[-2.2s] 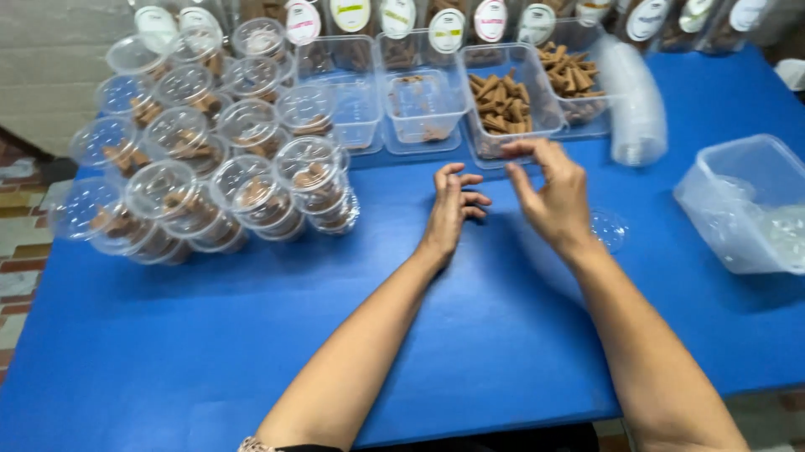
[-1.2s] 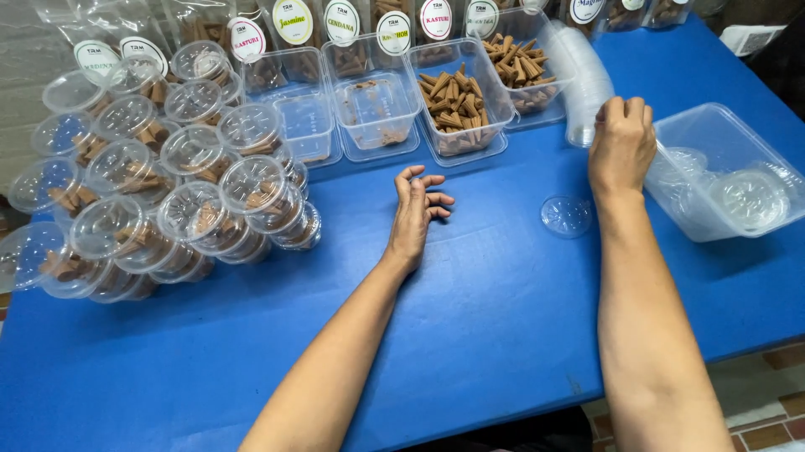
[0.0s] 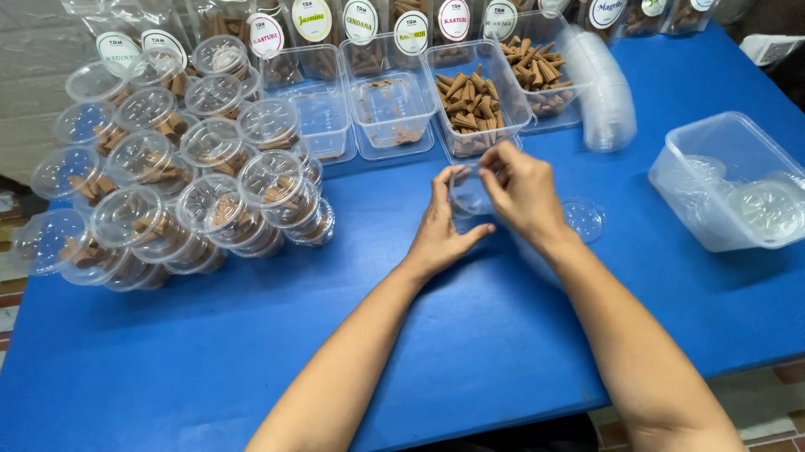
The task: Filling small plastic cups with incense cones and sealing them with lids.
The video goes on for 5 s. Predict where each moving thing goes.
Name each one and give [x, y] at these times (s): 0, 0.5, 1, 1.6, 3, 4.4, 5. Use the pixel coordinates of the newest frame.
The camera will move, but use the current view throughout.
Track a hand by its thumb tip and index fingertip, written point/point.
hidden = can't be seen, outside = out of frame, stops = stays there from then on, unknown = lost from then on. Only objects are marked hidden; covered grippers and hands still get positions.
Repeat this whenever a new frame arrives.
small clear plastic cup: [470, 192] [449, 188] stops
brown incense cone: hidden hidden hidden hidden [469, 126] [446, 190] [446, 192]
left hand: [495, 225]/[461, 165] [470, 203]/[428, 165] [468, 202]/[427, 164] [466, 204]/[419, 164] [470, 198]/[435, 164] [470, 201]/[432, 167] [468, 205]/[430, 168]
right hand: [482, 172]/[481, 165] [513, 127]/[508, 122] [452, 110]/[463, 132] [476, 97]/[489, 125] [481, 123]/[483, 116] [462, 105]/[473, 127] [454, 116]/[470, 140]

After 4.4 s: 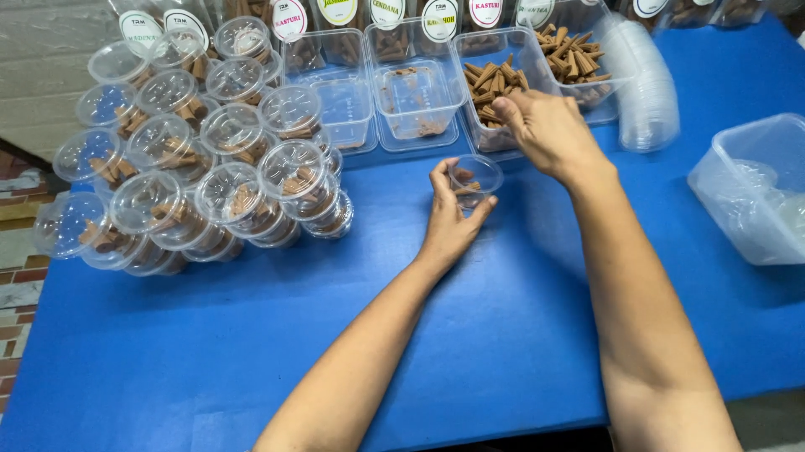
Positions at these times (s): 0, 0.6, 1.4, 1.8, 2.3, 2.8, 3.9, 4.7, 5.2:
brown incense cone: hidden hidden [509, 102] [490, 135] hidden hidden [469, 188] hidden hidden
left hand: [496, 200]/[457, 161] [494, 204]/[455, 163] [490, 196]/[454, 161] [489, 195]/[452, 159] [492, 195]/[451, 157] [498, 199]/[461, 164] [491, 203]/[460, 164] [486, 190]/[458, 159] [474, 184]/[450, 159]
right hand: [495, 97]/[504, 122] [485, 109]/[498, 134] [522, 109]/[513, 106] [499, 135]/[495, 133] [465, 189]/[466, 186] [470, 191]/[469, 191] [498, 108]/[515, 123] [503, 99]/[512, 116] [497, 106]/[513, 134]

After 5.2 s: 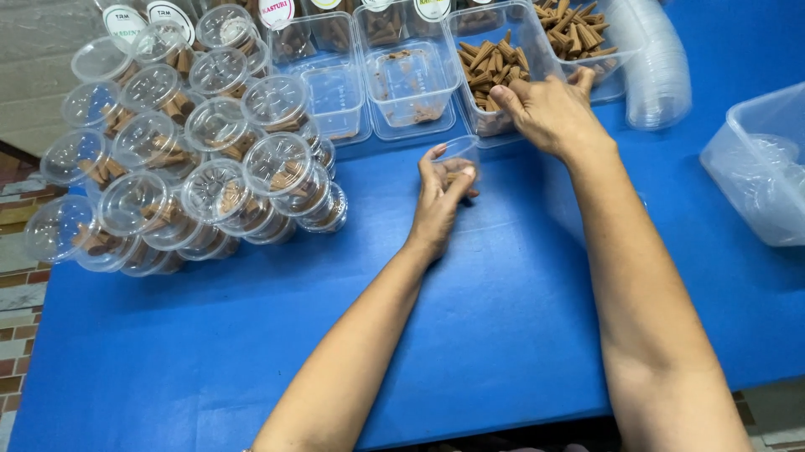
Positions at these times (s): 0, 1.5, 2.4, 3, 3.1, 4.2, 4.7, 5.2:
brown incense cone: hidden [475, 129] [472, 165] [470, 165] [469, 166] hidden hidden hidden
brown incense cone: hidden hidden hidden hidden hidden hidden [520, 103] [454, 163]
left hand: [470, 171]/[446, 145] [486, 180]/[451, 142] [486, 185]/[452, 144] [487, 189]/[453, 145] [487, 189]/[458, 146] [491, 191]/[463, 147] [492, 193]/[461, 146] [489, 187]/[457, 144]
right hand: [492, 87]/[512, 116] [487, 126]/[479, 119] [487, 160]/[485, 164] [488, 158]/[486, 159] [490, 139]/[483, 147] [502, 93]/[525, 110] [532, 95]/[528, 99] [466, 152]/[466, 151]

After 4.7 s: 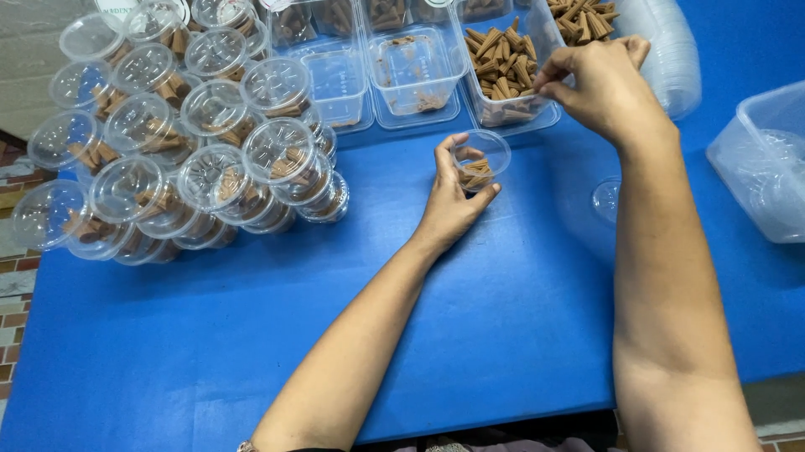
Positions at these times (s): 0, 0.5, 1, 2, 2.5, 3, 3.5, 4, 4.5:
small clear plastic cup: [478, 161] [468, 166] [470, 168] [485, 160] [487, 162] [497, 171] [509, 179] [500, 183] [492, 184]
round clear plastic lid: [608, 200] [608, 200] [608, 200] [608, 200] [643, 196] [630, 208] [632, 171] [549, 201] [525, 202]
brown incense cone: [528, 93] [460, 154] [470, 164] hidden hidden hidden hidden hidden hidden
left hand: [497, 185]/[467, 137] [495, 179]/[462, 134] [496, 182]/[467, 134] [505, 184]/[480, 139] [502, 187]/[477, 141] [511, 197]/[488, 146] [519, 208]/[497, 148] [522, 207]/[500, 141] [510, 201]/[496, 136]
right hand: [541, 86]/[536, 89] [473, 143]/[473, 142] [476, 164]/[478, 165] [618, 180]/[616, 149] [595, 204]/[591, 168] [579, 212]/[583, 176] [543, 138]/[548, 129] [501, 180]/[492, 158] [492, 197]/[480, 167]

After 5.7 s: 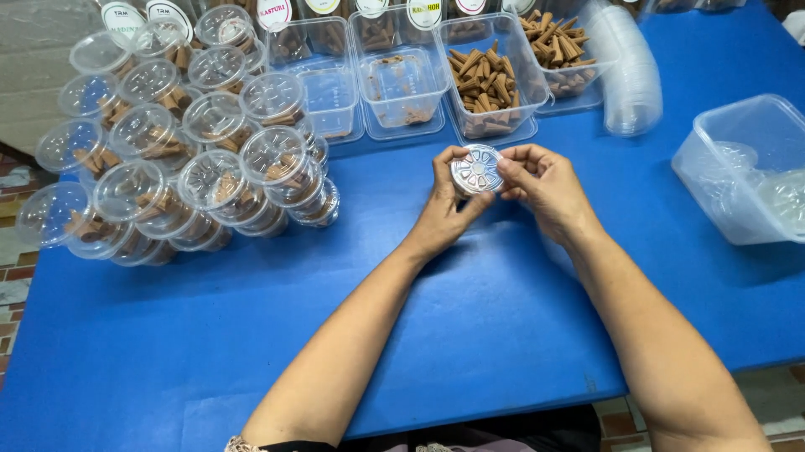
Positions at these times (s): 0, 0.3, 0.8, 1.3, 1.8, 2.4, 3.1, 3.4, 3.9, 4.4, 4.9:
small clear plastic cup: [477, 173] [477, 173] [473, 173] [473, 174] [472, 175] [479, 183] [483, 187] [481, 185] [483, 184] [493, 165] [433, 170]
round clear plastic lid: [477, 169] [478, 170] [475, 170] [475, 171] [473, 172] [479, 179] [483, 185] [481, 182] [485, 180] [494, 161] [434, 163]
left hand: [498, 196]/[471, 152] [490, 189]/[466, 153] [494, 194]/[464, 145] [498, 197]/[465, 142] [495, 196]/[458, 144] [500, 208]/[472, 152] [499, 214]/[480, 157] [499, 211]/[476, 154] [502, 210]/[481, 147] [499, 200]/[461, 150] [545, 277]/[554, 246]
right hand: [499, 160]/[499, 155] [500, 162]/[501, 157] [494, 174]/[498, 167] [493, 173]/[496, 170] [496, 180]/[498, 180] [502, 171]/[499, 175] [505, 177]/[500, 181] [504, 178]/[502, 168] [503, 173]/[501, 167] [516, 157]/[515, 152] [454, 162]/[457, 157]

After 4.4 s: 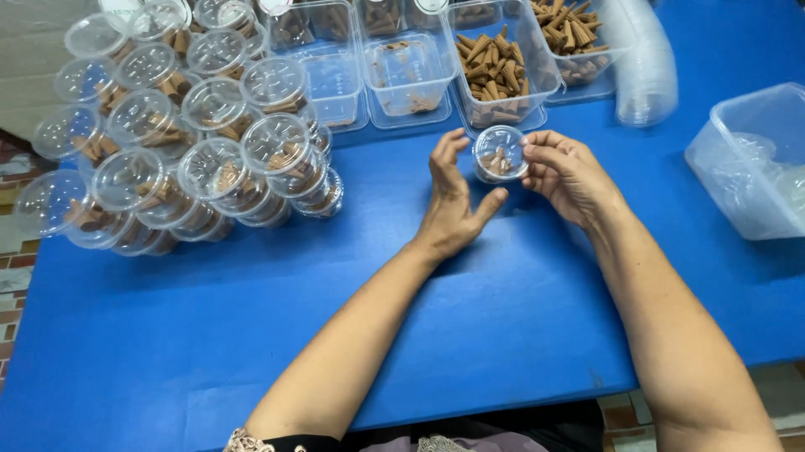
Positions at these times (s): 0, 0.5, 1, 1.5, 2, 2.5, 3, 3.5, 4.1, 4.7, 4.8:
small clear plastic cup: [499, 156] [438, 160] [364, 142] stops
round clear plastic lid: [501, 151] [438, 153] [362, 135] stops
small clear plastic cup: hidden hidden hidden hidden hidden hidden hidden hidden [595, 124] [483, 172] [476, 165]
left hand: [506, 192]/[467, 139] [552, 271]/[562, 240] [541, 257]/[549, 229] [537, 256]/[550, 230] [529, 245]/[536, 214] [482, 177]/[478, 156] [472, 170]/[463, 147] [471, 170]/[460, 148] [491, 194]/[477, 151] [500, 194]/[477, 144] [498, 182]/[470, 139]
right hand: [523, 148]/[523, 142] [459, 152]/[462, 147] [383, 136]/[390, 130] [387, 135]/[391, 126] [425, 156]/[425, 144] [650, 111]/[656, 85] [657, 103]/[666, 92] [671, 101]/[662, 94] [620, 108]/[617, 99] [502, 139]/[487, 139] [504, 140]/[488, 138]

